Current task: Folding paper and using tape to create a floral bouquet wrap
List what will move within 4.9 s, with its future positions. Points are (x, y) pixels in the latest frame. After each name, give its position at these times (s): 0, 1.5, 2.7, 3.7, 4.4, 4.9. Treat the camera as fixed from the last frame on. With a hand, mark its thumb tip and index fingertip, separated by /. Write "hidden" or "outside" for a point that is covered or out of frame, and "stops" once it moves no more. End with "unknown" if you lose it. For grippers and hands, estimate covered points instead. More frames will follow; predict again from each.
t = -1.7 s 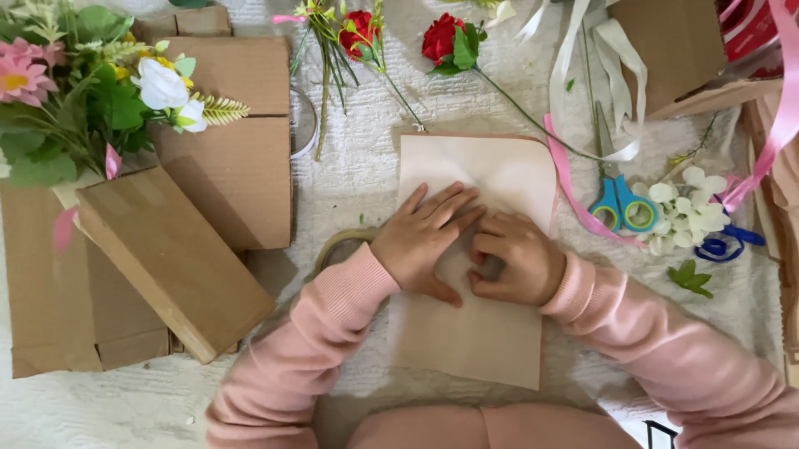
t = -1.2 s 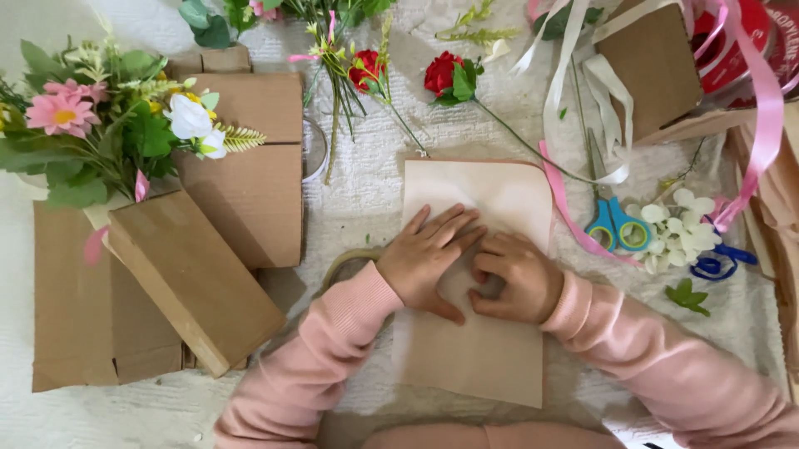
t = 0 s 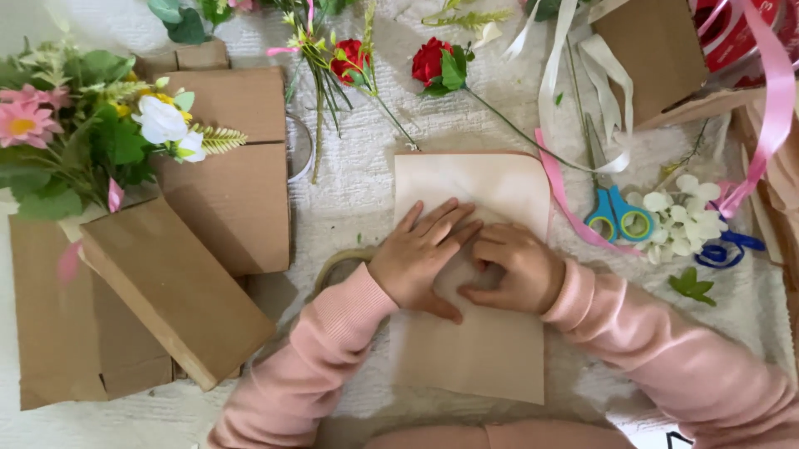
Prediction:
cream wrapping paper sheet with rose border: (469, 274) (459, 236) (459, 231) (475, 186) (504, 127) (526, 99)
left hand: (454, 325)/(478, 223) (471, 298)/(459, 199) (468, 300)/(457, 199) (441, 230)/(403, 165) (485, 254)/(399, 151) (480, 281)/(395, 166)
right hand: (461, 285)/(483, 271) (485, 272)/(481, 248) (478, 263)/(472, 241) (496, 227)/(501, 208) (565, 206)/(599, 142) (555, 270)/(541, 253)

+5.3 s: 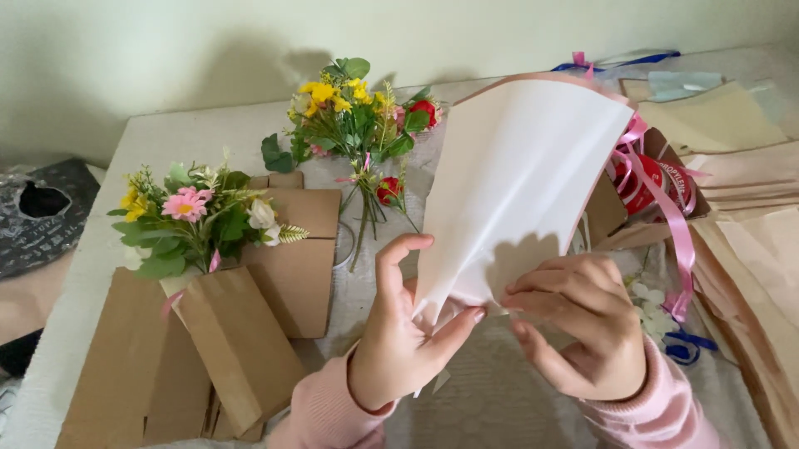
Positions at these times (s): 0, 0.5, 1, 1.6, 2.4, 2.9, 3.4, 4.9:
cream wrapping paper sheet with rose border: (509, 206) (515, 206) (516, 222) (537, 225) (519, 233) (549, 199) (498, 196) (472, 249)
left hand: (475, 316)/(434, 247) (480, 318)/(442, 266) (473, 324)/(466, 288) (480, 327)/(460, 281) (465, 314)/(446, 234) (462, 302)/(441, 226) (461, 278)/(417, 207) (480, 311)/(470, 284)
right hand: (517, 319)/(507, 305) (504, 312)/(502, 302) (506, 317)/(506, 306) (520, 297)/(513, 293) (625, 240)/(605, 247) (595, 278)/(567, 269) (624, 247)/(584, 253) (529, 299)/(530, 287)

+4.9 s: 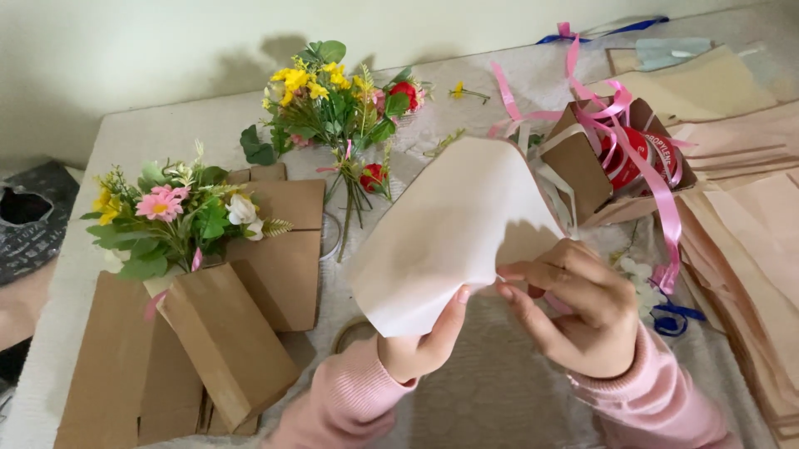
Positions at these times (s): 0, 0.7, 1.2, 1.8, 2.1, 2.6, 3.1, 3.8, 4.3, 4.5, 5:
cream wrapping paper sheet with rose border: (449, 237) (431, 283) (445, 281) (439, 274) (458, 277) (469, 284) (461, 339) (467, 337) (464, 333) (463, 333) (465, 326)
thin white tape backing strip: hidden hidden hidden hidden (503, 297) (604, 222) (527, 256) hidden hidden hidden hidden
white satin ribbon: (547, 181) (547, 181) (547, 181) (547, 181) (547, 181) (547, 181) (547, 181) (546, 201) (540, 204) stops
left hand: (462, 299)/(449, 273) (467, 307)/(458, 279) (472, 317)/(467, 292) (455, 309)/(457, 285) (464, 313)/(461, 287) (447, 301)/(404, 239) (431, 336)/(388, 293) (480, 390)/(479, 328) (482, 392)/(454, 309) (477, 388)/(450, 309) (477, 385)/(454, 304)
right hand: (507, 286)/(507, 274) (501, 277)/(512, 290) (522, 295)/(513, 301) (499, 310)/(495, 290) (508, 292)/(503, 292) (661, 228)/(653, 221) (587, 266)/(562, 264) (548, 253)/(537, 234) (458, 391)/(444, 329) (450, 397)/(436, 328) (458, 400)/(452, 298)

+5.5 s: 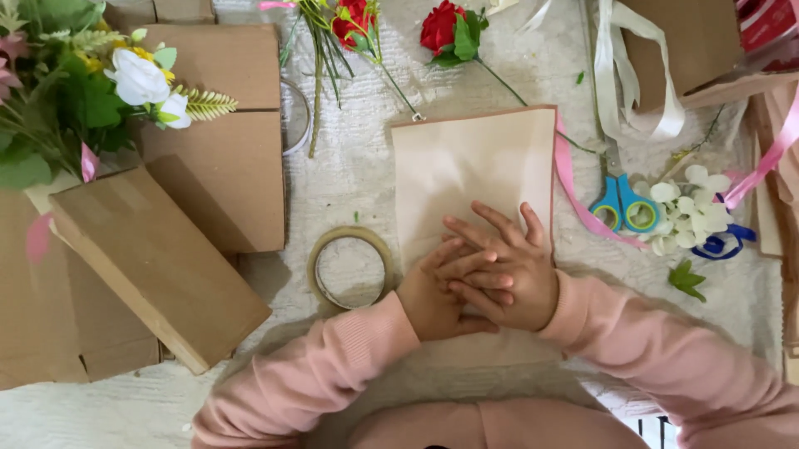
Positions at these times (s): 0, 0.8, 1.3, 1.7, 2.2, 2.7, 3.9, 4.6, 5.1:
left hand: (499, 330)/(520, 288) (490, 332)/(509, 241) stops
right hand: (459, 286)/(441, 282) (463, 317)/(443, 230) (459, 309)/(446, 232) stops

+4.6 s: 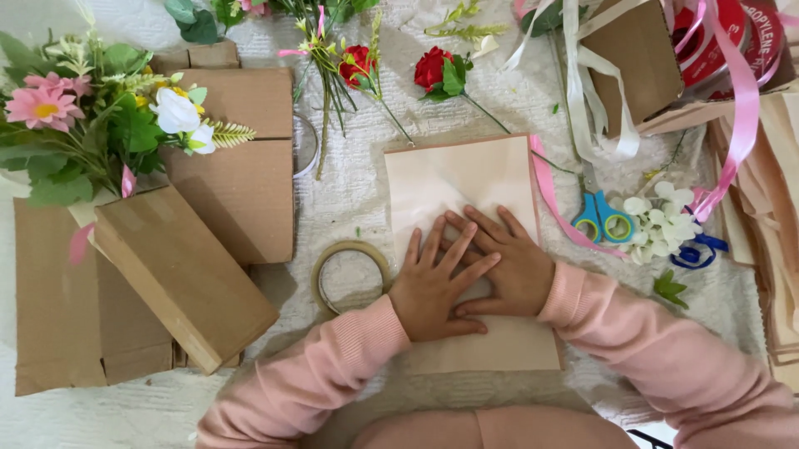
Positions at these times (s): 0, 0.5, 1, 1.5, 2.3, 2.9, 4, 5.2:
left hand: (482, 335)/(499, 255) (483, 335)/(499, 255) (482, 340)/(489, 246) (483, 341)/(479, 241) (440, 260)/(421, 204) (449, 285)/(433, 231) (500, 326)/(488, 245) (378, 281)/(373, 246)
right hand: (455, 315)/(442, 245) (455, 315)/(440, 244) (456, 322)/(444, 236) (466, 319)/(452, 224) (481, 262)/(472, 242) (454, 297)/(450, 290) (480, 264)/(474, 254) (475, 271)/(486, 255)

